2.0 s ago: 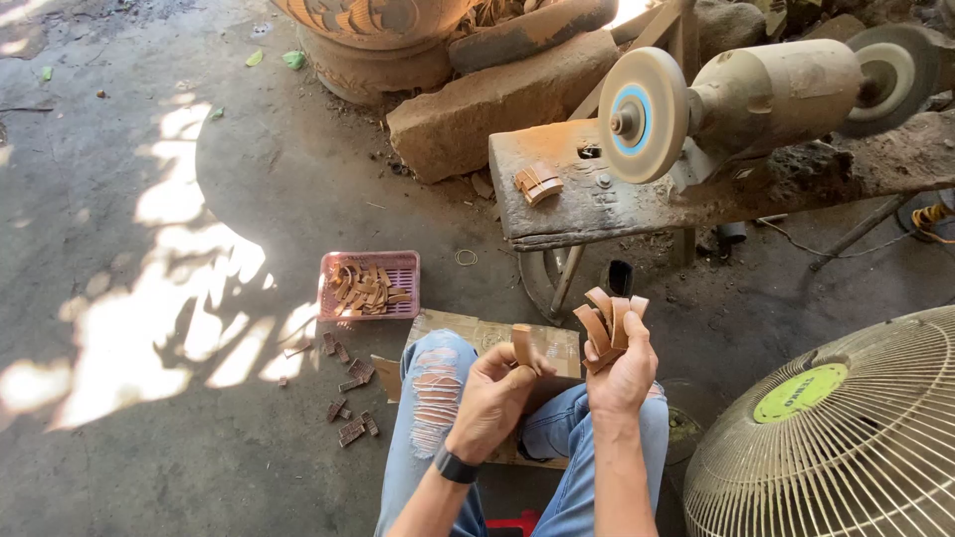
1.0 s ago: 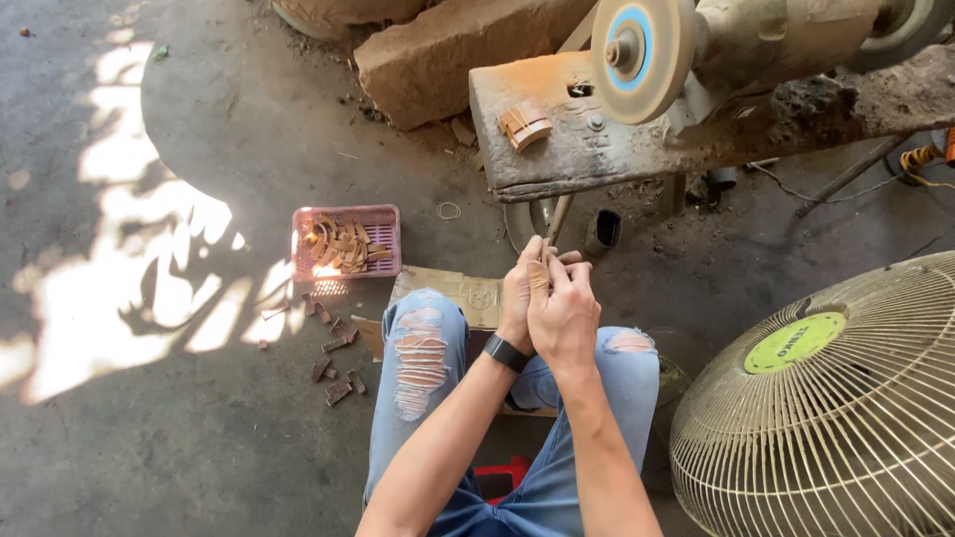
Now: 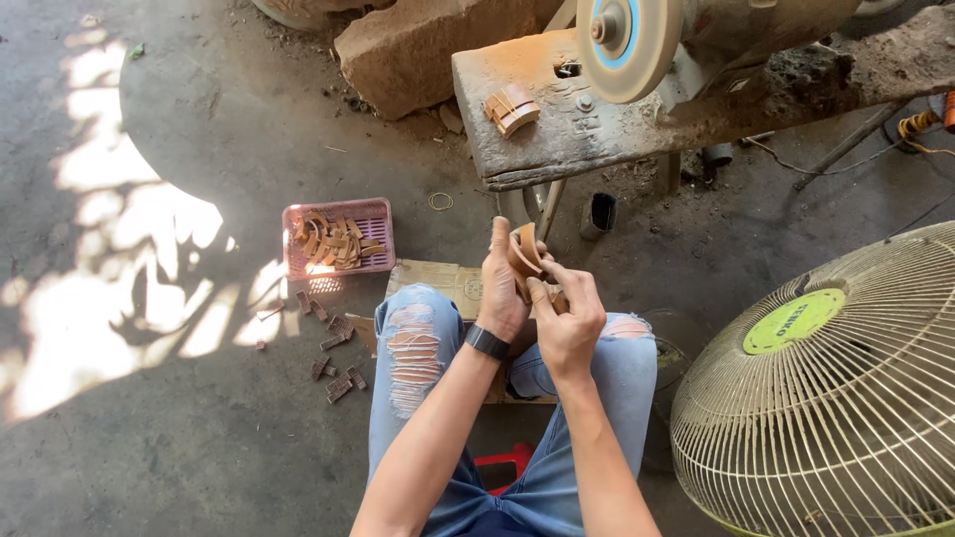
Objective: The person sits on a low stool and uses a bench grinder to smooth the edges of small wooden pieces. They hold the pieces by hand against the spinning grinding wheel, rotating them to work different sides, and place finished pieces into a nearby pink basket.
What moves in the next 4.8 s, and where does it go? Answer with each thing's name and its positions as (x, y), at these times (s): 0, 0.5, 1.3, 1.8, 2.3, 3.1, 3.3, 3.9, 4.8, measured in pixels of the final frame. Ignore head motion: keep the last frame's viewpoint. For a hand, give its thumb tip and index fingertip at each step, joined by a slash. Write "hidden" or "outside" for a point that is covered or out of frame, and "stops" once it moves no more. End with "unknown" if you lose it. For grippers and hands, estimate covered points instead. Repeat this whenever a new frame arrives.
bunch of curved wooden pieces: (527, 257) (514, 243) (569, 164) (590, 160) (584, 159) (586, 155) stops
curved wooden piece: (552, 297) (608, 268) (612, 166) (614, 152) (602, 151) (604, 147) (604, 146) (607, 146) (612, 147)
left hand: (500, 223)/(526, 234) (521, 215)/(528, 216) (598, 166)/(589, 173) (609, 162)/(603, 153) (603, 161)/(597, 155) (603, 158)/(598, 154) (603, 157)/(598, 153) (606, 157)/(601, 154) (611, 159)/(606, 154)
right hand: (532, 277)/(548, 260) (630, 235)/(612, 234) (616, 164)/(614, 158) (614, 157)/(612, 152) (606, 153)/(604, 148) (606, 149)/(606, 144) (607, 148)/(607, 143) (611, 147)/(610, 143) (616, 147)/(615, 145)

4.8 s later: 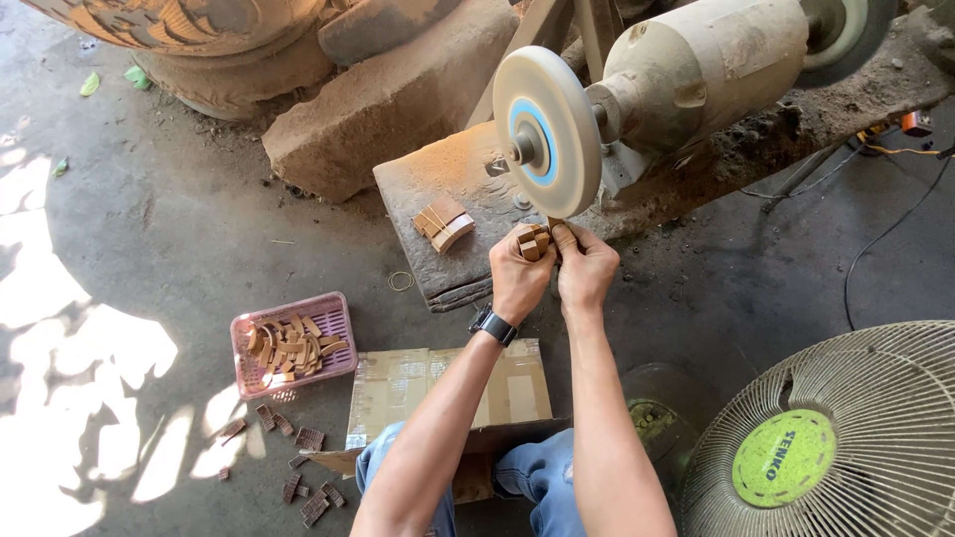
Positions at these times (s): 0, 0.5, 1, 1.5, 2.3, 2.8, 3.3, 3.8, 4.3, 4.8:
bunch of curved wooden pieces: (533, 243) (534, 241) (532, 241) (506, 257) (497, 242) (518, 236) (503, 250) (518, 240) (515, 240) (527, 240)
curved wooden piece: (554, 224) (556, 223) (555, 224) (529, 243) (547, 229) (563, 228) (537, 234) (562, 231) (559, 232) (570, 233)
left hand: (552, 244)/(546, 240) (555, 242)/(549, 237) (552, 242)/(546, 236) (518, 262)/(509, 253) (531, 243)/(526, 245) (551, 230)/(548, 233) (520, 245)/(509, 232) (555, 237)/(552, 241) (551, 235)/(546, 241) (565, 234)/(560, 241)
right hand: (558, 225)/(557, 219) (560, 223)/(561, 216) (557, 223)/(560, 215) (523, 243)/(521, 232) (556, 230)/(555, 224) (578, 220)/(580, 217) (548, 235)/(543, 230) (571, 235)/(567, 215) (564, 239)/(559, 222) (574, 238)/(571, 219)

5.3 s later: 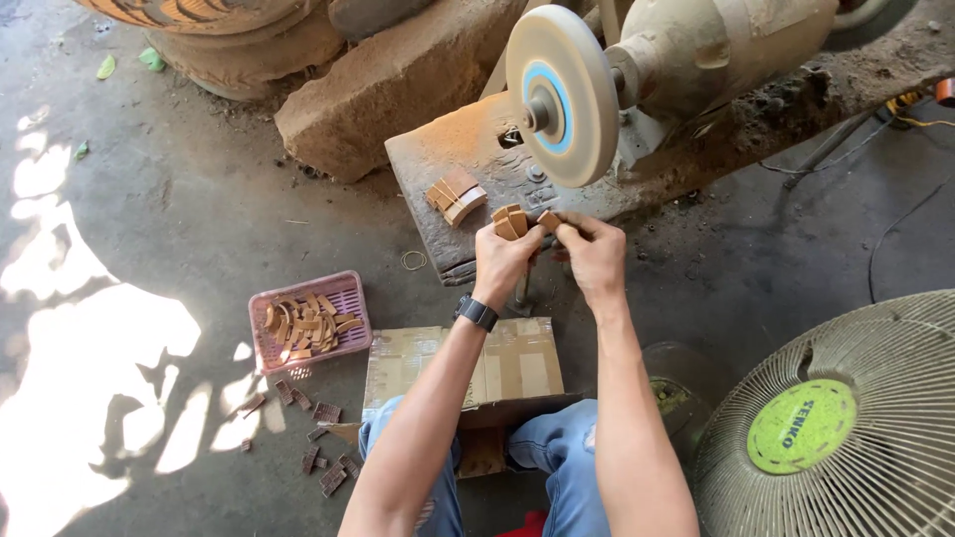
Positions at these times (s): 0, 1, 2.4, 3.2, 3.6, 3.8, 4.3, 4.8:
bunch of curved wooden pieces: (509, 222) (494, 221) (530, 215) (521, 226) (515, 261) (515, 258) (522, 245) (522, 232)
curved wooden piece: (549, 221) (533, 206) (572, 207) (563, 209) (548, 264) (556, 269) (591, 246) (588, 233)
curved wooden piece: hidden hidden hidden hidden hidden (536, 254) (551, 231) (551, 216)
left hand: (544, 228)/(539, 230) (520, 215)/(513, 211) (567, 212)/(561, 220) (557, 223)/(552, 231) (539, 277)/(545, 275) (540, 274)/(546, 270) (550, 249)/(547, 236) (549, 229)/(543, 226)
right hand: (561, 224)/(554, 212) (547, 209)/(541, 205) (578, 215)/(570, 195) (570, 215)/(565, 205) (542, 257)/(537, 263) (552, 255)/(545, 256) (561, 229)/(558, 226) (556, 215)/(555, 210)

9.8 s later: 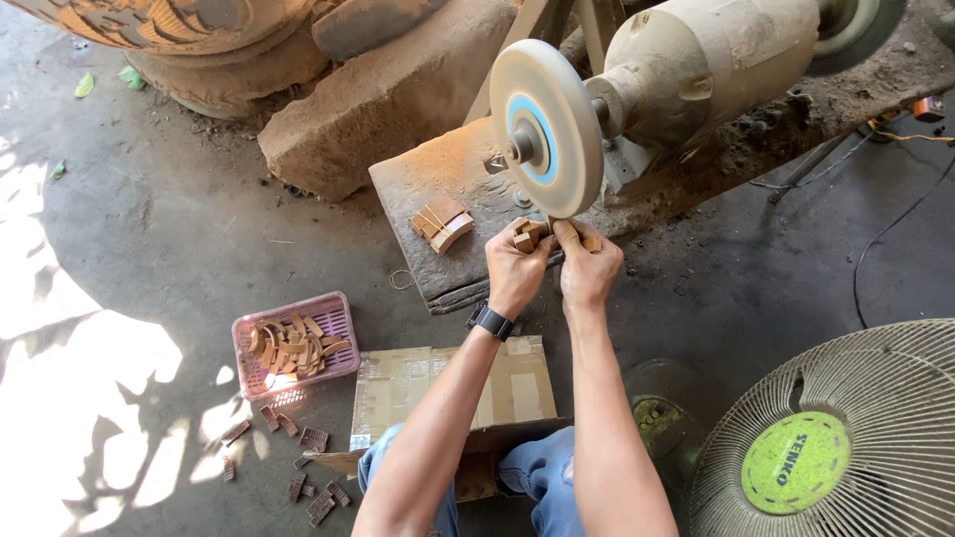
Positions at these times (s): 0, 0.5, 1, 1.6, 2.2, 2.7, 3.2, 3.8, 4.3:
bunch of curved wooden pieces: (528, 237) (515, 255) (494, 242) (517, 235) (510, 247) (507, 244) (498, 247) (503, 249) (495, 242)
curved wooden piece: (591, 242) (565, 249) (584, 247) (605, 247) (591, 251) (587, 246) (570, 246) (575, 247) (586, 249)
curved wooden piece: (555, 224) (538, 241) (541, 227) (563, 228) (553, 238) (554, 232) (538, 233) stops
left hand: (554, 235)/(552, 231) (527, 256)/(521, 245) (527, 241)/(526, 247) (550, 231)/(549, 234) (545, 244)/(538, 248) (542, 243)/(535, 251) (530, 246)/(522, 255) (535, 249)/(525, 253) (528, 241)/(530, 242)
right hand: (561, 220)/(562, 215) (534, 239)/(532, 233) (553, 230)/(550, 228) (576, 222)/(573, 221) (566, 240)/(560, 228) (562, 238)/(556, 221) (551, 245)/(546, 223) (550, 240)/(548, 228) (553, 246)/(556, 235)

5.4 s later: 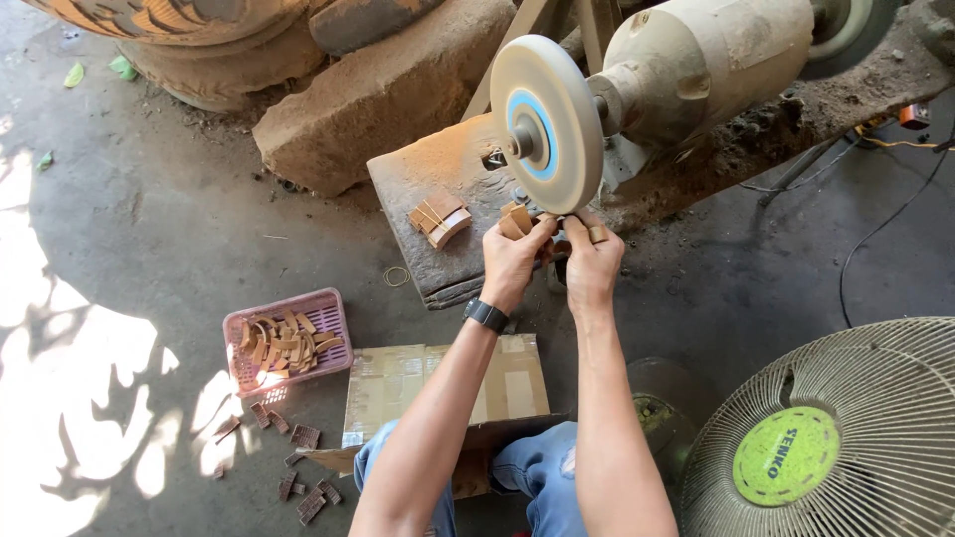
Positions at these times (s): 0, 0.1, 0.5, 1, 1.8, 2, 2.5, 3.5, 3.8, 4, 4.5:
bunch of curved wooden pieces: (515, 222) (514, 220) (512, 224) (514, 226) (504, 230) (509, 248) (505, 251) (519, 240) (503, 243) (519, 243) (519, 237)
curved wooden piece: (560, 216) (559, 213) (557, 217) (553, 220) (540, 222) (563, 241) (574, 240) (594, 239) (602, 236) (590, 244) (589, 237)
curved wooden piece: hidden hidden hidden hidden hidden hidden (563, 248) (552, 228) (554, 221) (550, 239) (555, 223)
left hand: (551, 220)/(545, 225) (550, 217)/(544, 226) (549, 221)/(543, 231) (549, 224)/(542, 233) (538, 234)/(532, 239) (541, 259)/(531, 260) (535, 261)/(543, 258) (558, 240)/(551, 237) (536, 240)/(529, 237) (542, 238)/(532, 219) (556, 241)/(555, 233)
right hand: (567, 217)/(559, 205) (568, 218)/(560, 204) (562, 218)/(557, 205) (563, 223)/(556, 208) (555, 224)/(549, 214) (564, 230)/(562, 228) (586, 231)/(585, 243) (572, 227)/(566, 228) (572, 231)/(571, 229) (568, 238)/(566, 238) (567, 227)/(564, 227)

